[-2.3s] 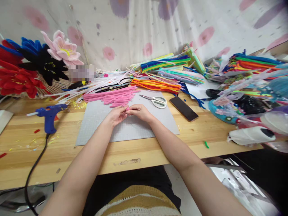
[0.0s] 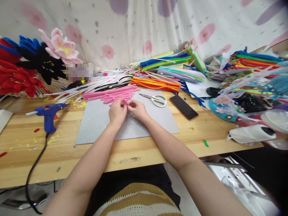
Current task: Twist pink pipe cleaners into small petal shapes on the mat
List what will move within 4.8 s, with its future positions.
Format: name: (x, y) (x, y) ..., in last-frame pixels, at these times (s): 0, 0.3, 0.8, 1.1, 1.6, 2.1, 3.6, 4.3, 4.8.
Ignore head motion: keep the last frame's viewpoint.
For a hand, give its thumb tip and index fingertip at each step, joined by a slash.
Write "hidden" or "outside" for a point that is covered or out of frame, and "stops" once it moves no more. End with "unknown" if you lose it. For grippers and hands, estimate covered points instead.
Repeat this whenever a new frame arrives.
left hand: (125, 106)/(126, 102) (128, 105)/(126, 103) (125, 105)/(125, 103) (127, 106)/(126, 104) (126, 107)/(126, 104) (125, 107)/(125, 105) (127, 101)/(123, 103) (131, 103)/(126, 107) (126, 100)/(123, 105)
right hand: (127, 106)/(127, 107) (126, 107)/(127, 108) (126, 107)/(127, 108) (127, 108)/(126, 108) (127, 108)/(126, 108) (126, 108)/(127, 108) (123, 112)/(123, 111) stops

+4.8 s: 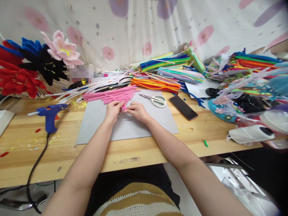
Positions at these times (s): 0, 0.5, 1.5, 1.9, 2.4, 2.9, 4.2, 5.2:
pink pipe cleaner petal: (123, 107) (125, 108) (125, 107) (132, 103) (130, 103) (128, 106) (123, 108) (116, 105)
left hand: (127, 101)/(123, 106) (129, 103)/(125, 107) (125, 102)/(120, 109) (131, 103)/(129, 109) (129, 100)/(126, 107) (127, 103)/(124, 109) (127, 103)/(123, 108) (119, 99)/(118, 103)
right hand: (123, 110)/(125, 113) (124, 111)/(124, 112) (126, 105)/(129, 108) (128, 103)/(135, 98) (126, 101)/(131, 98) (126, 101)/(126, 99) (124, 111)/(124, 112) (184, 108)/(180, 103)

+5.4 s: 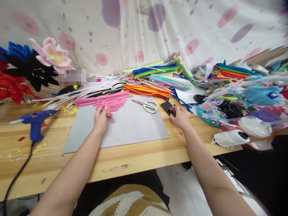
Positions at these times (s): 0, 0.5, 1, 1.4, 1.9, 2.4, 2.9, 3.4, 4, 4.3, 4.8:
pink pipe cleaner petal: (108, 112) (110, 113) (110, 109) (123, 106) (129, 107) (125, 109) (125, 111) (126, 111) (129, 110) stops
white-handled scissors: (146, 106) (146, 106) (146, 105) (143, 101) (143, 99) stops
left hand: (108, 105)/(109, 108) (111, 106)/(110, 109) (116, 112)/(109, 106) (128, 110)/(122, 102) (132, 111)/(122, 100) (128, 111)/(126, 107) (128, 111)/(127, 111) (128, 111)/(128, 112) (132, 113)/(128, 105) (130, 116)/(129, 115) (130, 115)/(130, 114)
right hand: (171, 114)/(171, 108) (169, 115)/(177, 106) (151, 109)/(151, 104) (148, 102)/(146, 100) (140, 101)/(139, 97) (129, 108)/(131, 107) (127, 107)/(129, 106) (127, 107)/(129, 105) (130, 106)/(132, 105) stops

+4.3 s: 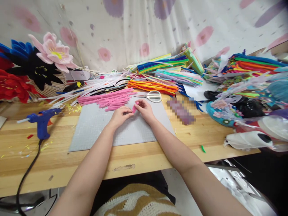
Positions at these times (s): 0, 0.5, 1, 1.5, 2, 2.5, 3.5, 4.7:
pink pipe cleaner petal: (135, 107) (135, 109) (136, 108) (136, 107) (134, 107) (140, 103) stops
left hand: (134, 114)/(134, 113) (134, 114)/(134, 113) (135, 113)/(135, 113) (134, 113)/(135, 112) (133, 112)/(132, 112) (136, 107)/(134, 105) (114, 113)/(115, 111) (120, 113)/(117, 111)
right hand: (134, 105)/(136, 102) (134, 104)/(135, 102) (133, 104)/(135, 105) (132, 105)/(135, 106) (153, 94)/(151, 98) (155, 95)/(151, 99) (132, 108)/(131, 107) (118, 112)/(121, 104)

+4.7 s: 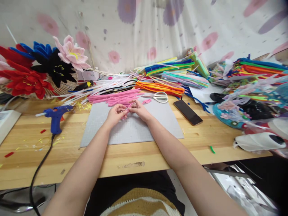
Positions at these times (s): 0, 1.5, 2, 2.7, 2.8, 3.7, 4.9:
left hand: (130, 111)/(126, 109) (125, 108)/(121, 108) (130, 112)/(129, 115) (128, 113)/(129, 113) (128, 113)/(128, 116) (126, 115)/(129, 105) (130, 110)/(133, 113)
right hand: (128, 110)/(130, 103) (132, 109)/(134, 109) (130, 108)/(133, 105) (134, 104)/(133, 101) (132, 107)/(129, 104) (129, 113)/(124, 104) (131, 103)/(132, 106)

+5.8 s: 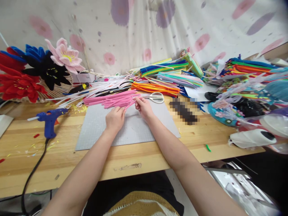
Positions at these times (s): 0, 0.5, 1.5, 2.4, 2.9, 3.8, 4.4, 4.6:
short pink pipe cleaners: (130, 106) (125, 117) (129, 111) (134, 109) (142, 108) (106, 108) (104, 114) (99, 114)
left hand: (125, 111)/(127, 110) (131, 112)/(128, 115) (132, 110)/(128, 113) (134, 110)/(137, 113) (142, 110)/(144, 111) (105, 104)/(105, 104) (106, 113)/(104, 106) (104, 111)/(104, 108)
right hand: (135, 97)/(135, 101) (129, 105)/(129, 107) (130, 102)/(131, 103) (134, 98)/(136, 100) (143, 99)/(145, 98) (124, 106)/(128, 107) (123, 96)/(121, 97) (125, 94)/(121, 94)

